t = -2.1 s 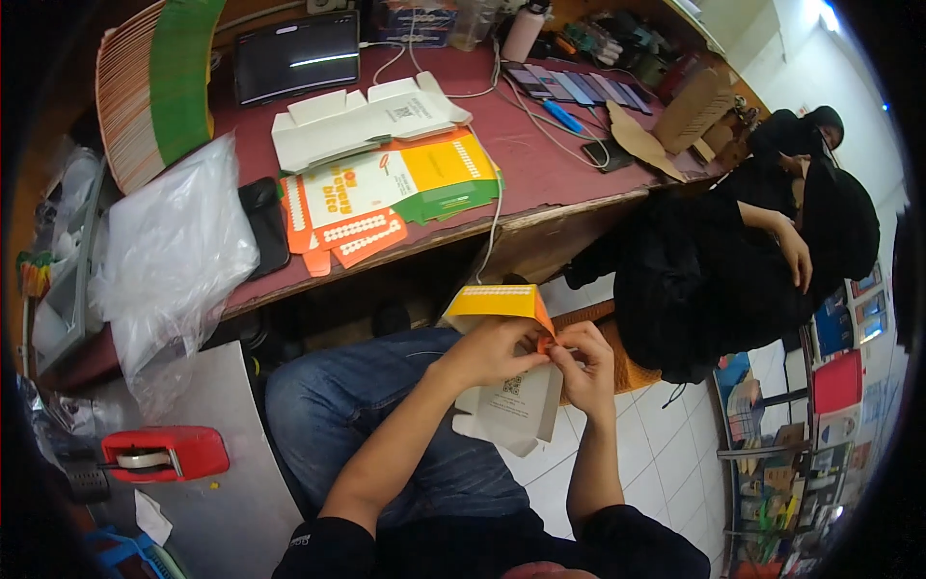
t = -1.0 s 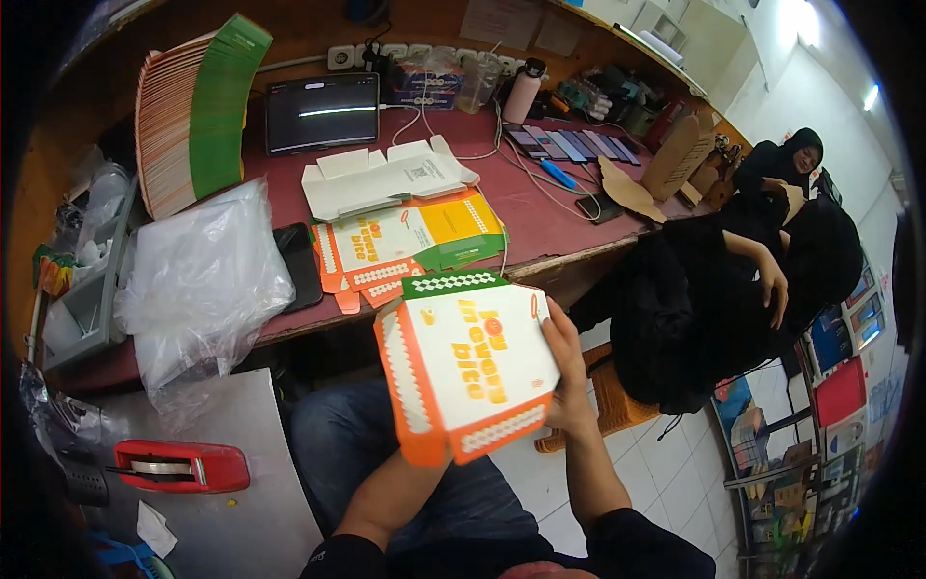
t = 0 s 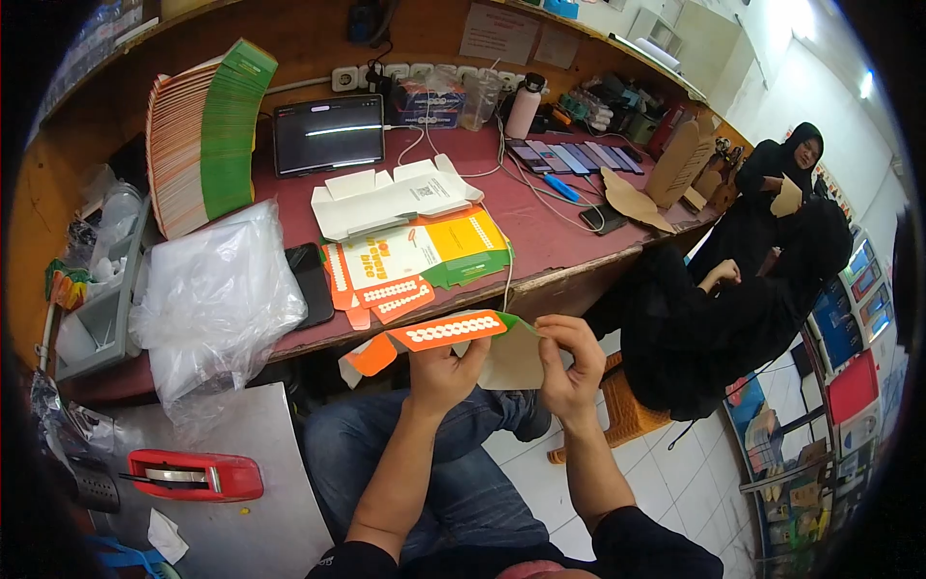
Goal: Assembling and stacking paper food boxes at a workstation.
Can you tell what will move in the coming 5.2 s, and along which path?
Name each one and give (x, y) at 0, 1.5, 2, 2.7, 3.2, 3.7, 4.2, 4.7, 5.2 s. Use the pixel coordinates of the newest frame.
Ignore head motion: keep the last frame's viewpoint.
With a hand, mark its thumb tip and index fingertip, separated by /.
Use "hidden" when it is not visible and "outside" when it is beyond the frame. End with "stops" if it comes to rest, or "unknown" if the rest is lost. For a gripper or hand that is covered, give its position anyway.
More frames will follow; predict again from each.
printed paper food box (orange, yellow, green): (456, 337) (430, 373) (429, 372) (475, 335) (522, 306) (503, 336) (470, 350) (465, 345) (480, 307)
left hand: (489, 328)/(486, 316) (485, 376)/(477, 355) (487, 384)/(481, 364) (521, 387)/(516, 343) (524, 359)/(523, 334) (515, 348)/(513, 340) (521, 363)/(514, 351) (504, 354)/(501, 335) (532, 389)/(555, 382)
right hand: (540, 340)/(540, 332) (528, 341)/(530, 335) (523, 345)/(522, 340) (530, 349)/(560, 324) (561, 338)/(573, 322) (540, 354)/(551, 345) (525, 356)/(533, 347) (516, 365)/(519, 344) (588, 426)/(573, 348)

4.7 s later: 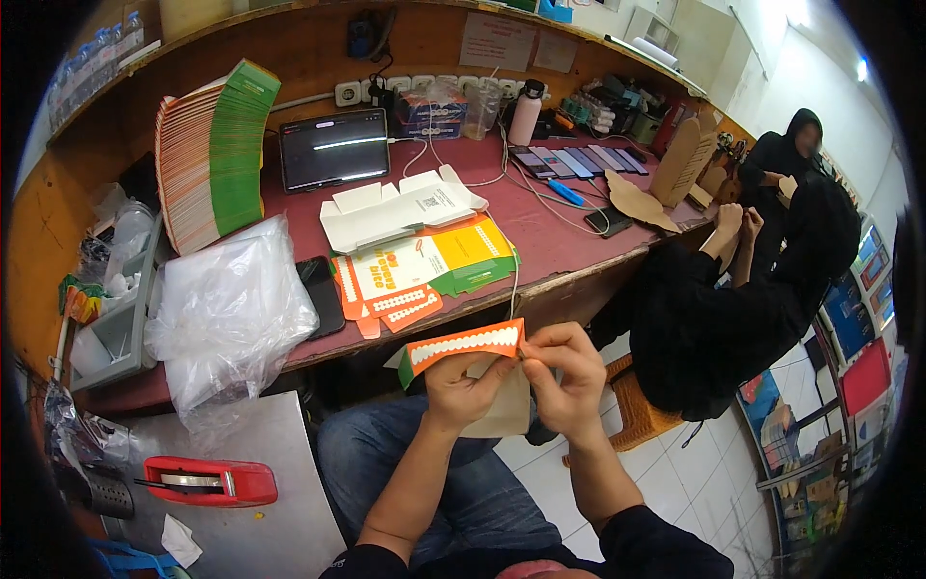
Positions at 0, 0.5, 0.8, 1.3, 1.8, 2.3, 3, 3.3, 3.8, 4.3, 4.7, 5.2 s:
printed paper food box (orange, yellow, green): (470, 350) (485, 314) (551, 363) (512, 403) (485, 410) (480, 401) (488, 370) (519, 365) (511, 436) (459, 420) (457, 410) (452, 429)
left hand: (509, 358)/(505, 340) (537, 392)/(559, 384) (505, 427)/(497, 426) (527, 461)/(537, 443) (522, 461)/(521, 449) (519, 464)/(517, 448) (517, 404)/(517, 394) (480, 364)/(510, 364) (476, 368)/(476, 323) (443, 366)/(448, 320) (437, 352)/(434, 335) (399, 356)/(393, 342)
right hand: (521, 368)/(523, 348) (594, 427)/(578, 350) (565, 412)/(552, 404) (532, 444)/(514, 443) (538, 452)/(531, 442) (533, 453)/(530, 437) (523, 436)/(535, 400) (519, 428)/(545, 388) (530, 351)/(527, 329) (497, 361)/(489, 322) (506, 339)/(506, 323) (483, 372)/(484, 288)

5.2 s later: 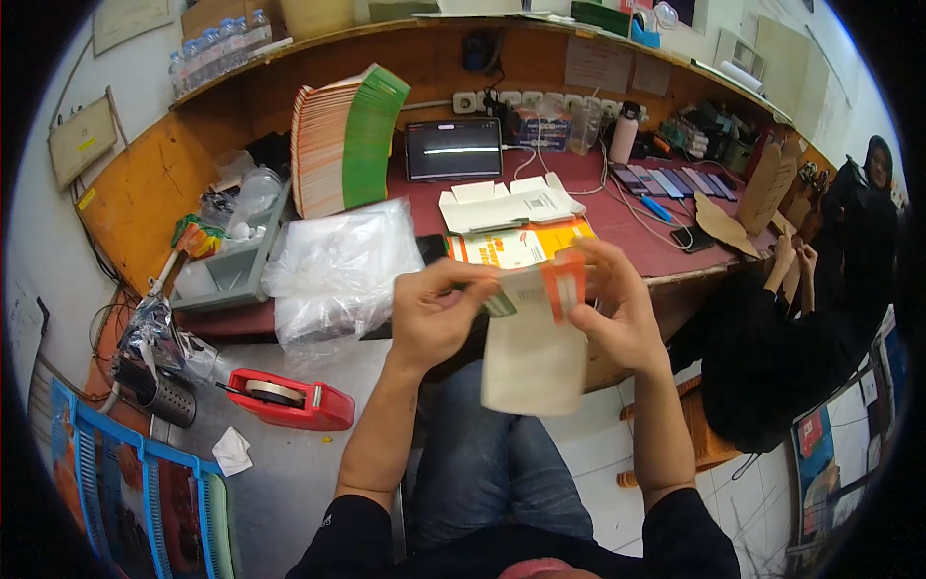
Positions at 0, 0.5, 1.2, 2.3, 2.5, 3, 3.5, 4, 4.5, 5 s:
printed paper food box (orange, yellow, green): (534, 330) (470, 269) (387, 104) (371, 75) (361, 83) (374, 75) stops
printed paper food box blank: (508, 204) (508, 204) (508, 204) (508, 204) (508, 204) (508, 204) (512, 215) (526, 143) (540, 23) (510, 24)
left hand: (502, 291)/(499, 281) (389, 265)/(407, 233) (406, 119)/(384, 103) (365, 92)/(360, 68) (360, 103)/(356, 73) (431, 145)/(430, 103) (475, 228)/(473, 233) (495, 146)/(501, 149) (520, 139)/(532, 100) (499, 113)/(504, 103)
right hand: (564, 311)/(573, 248) (545, 330)/(505, 265) (437, 141)/(405, 119) (384, 69)/(377, 59) (371, 91)/(363, 78) (509, 186)/(499, 159) (597, 263)/(606, 244) (522, 195)/(545, 150) (540, 84)/(571, 60) (553, 81)/(547, 64)

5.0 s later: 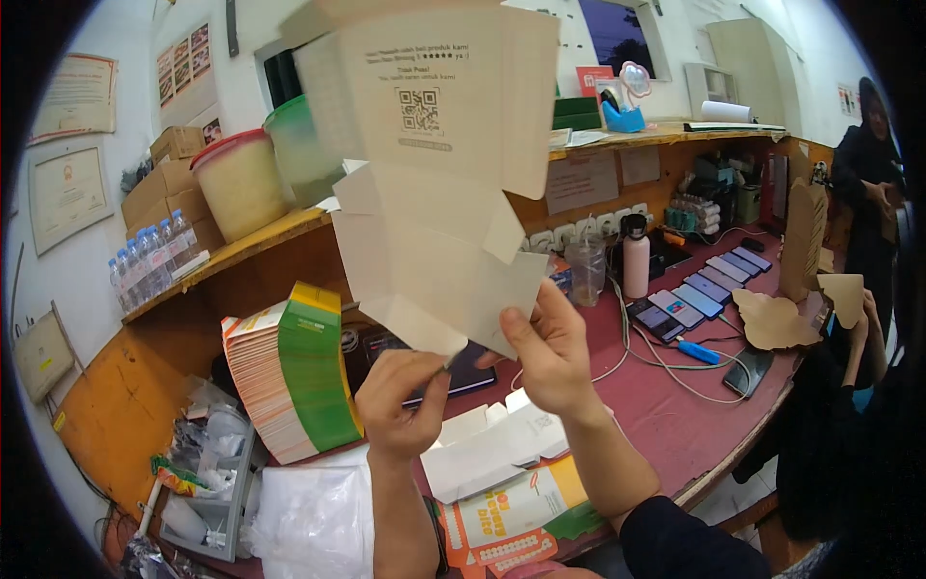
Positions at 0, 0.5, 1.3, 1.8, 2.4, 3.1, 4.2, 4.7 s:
printed paper food box blank: (431, 195) (349, 363) (340, 365) (349, 398) (353, 357) (390, 431) (518, 385) (444, 339)
left hand: (443, 373)/(443, 364) (474, 409)/(472, 382) (467, 389)/(443, 362) (477, 388)/(452, 359) (383, 360)/(364, 327) (431, 386)/(405, 354) (495, 394)/(503, 391) (510, 388)/(480, 328)
right hand: (513, 305)/(498, 266) (484, 359)/(464, 339) (468, 370)/(456, 359) (435, 398)/(441, 358) (454, 368)/(435, 361) (462, 357)/(455, 349) (536, 313)/(512, 281) (478, 360)/(470, 308)

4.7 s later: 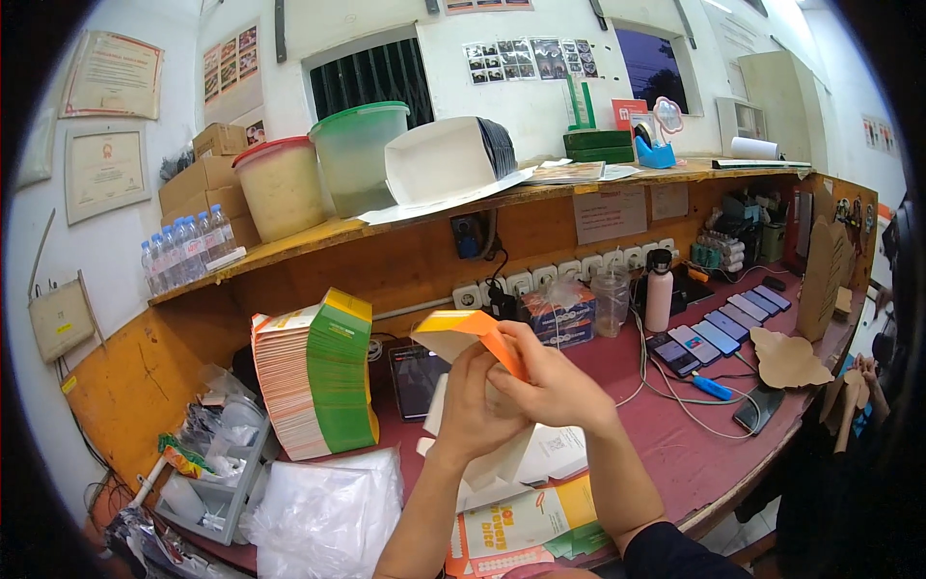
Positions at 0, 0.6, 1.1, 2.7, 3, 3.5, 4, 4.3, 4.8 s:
printed paper food box blank: (470, 355) (447, 367) (451, 400) (449, 402) (451, 405) (442, 393) (447, 382) (429, 363) (442, 399)
left hand: (528, 405)/(505, 347) (489, 387)/(495, 372) (494, 396)/(480, 363) (492, 405)/(474, 373) (497, 413)/(481, 380) (484, 405)/(467, 371) (534, 455)/(520, 397) (460, 394)/(434, 363) (426, 395)/(420, 374)
right hand: (501, 375)/(498, 327) (518, 344)/(500, 322) (497, 382)/(476, 367) (495, 397)/(480, 379) (502, 403)/(488, 390) (492, 404)/(486, 394) (484, 390)/(481, 346) (477, 381)/(470, 346) (477, 390)/(454, 378)

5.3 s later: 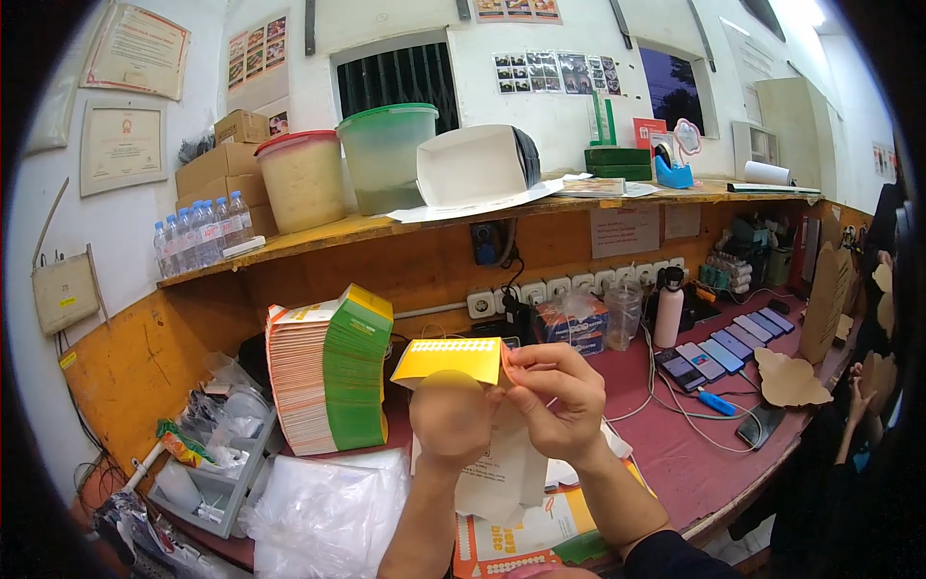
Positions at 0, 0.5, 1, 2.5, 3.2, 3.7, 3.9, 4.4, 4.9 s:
printed paper food box blank: (475, 379) (474, 389) (462, 387) (430, 407) (426, 410) (404, 403) (401, 410) (425, 358) (486, 402)
left hand: (497, 387)/(490, 376) (504, 393)/(491, 375) (506, 394)/(485, 371) (522, 385)/(522, 368) (526, 407)/(514, 385) (505, 401)/(476, 378) (465, 385)/(456, 356) (508, 397)/(491, 359) (457, 367)/(461, 357)
right hand: (508, 388)/(510, 373) (514, 377)/(513, 370) (508, 396)/(500, 378) (536, 372)/(526, 360) (533, 390)/(521, 369) (505, 411)/(498, 388) (497, 407)/(489, 368) (499, 389)/(503, 352) (509, 377)/(509, 357)

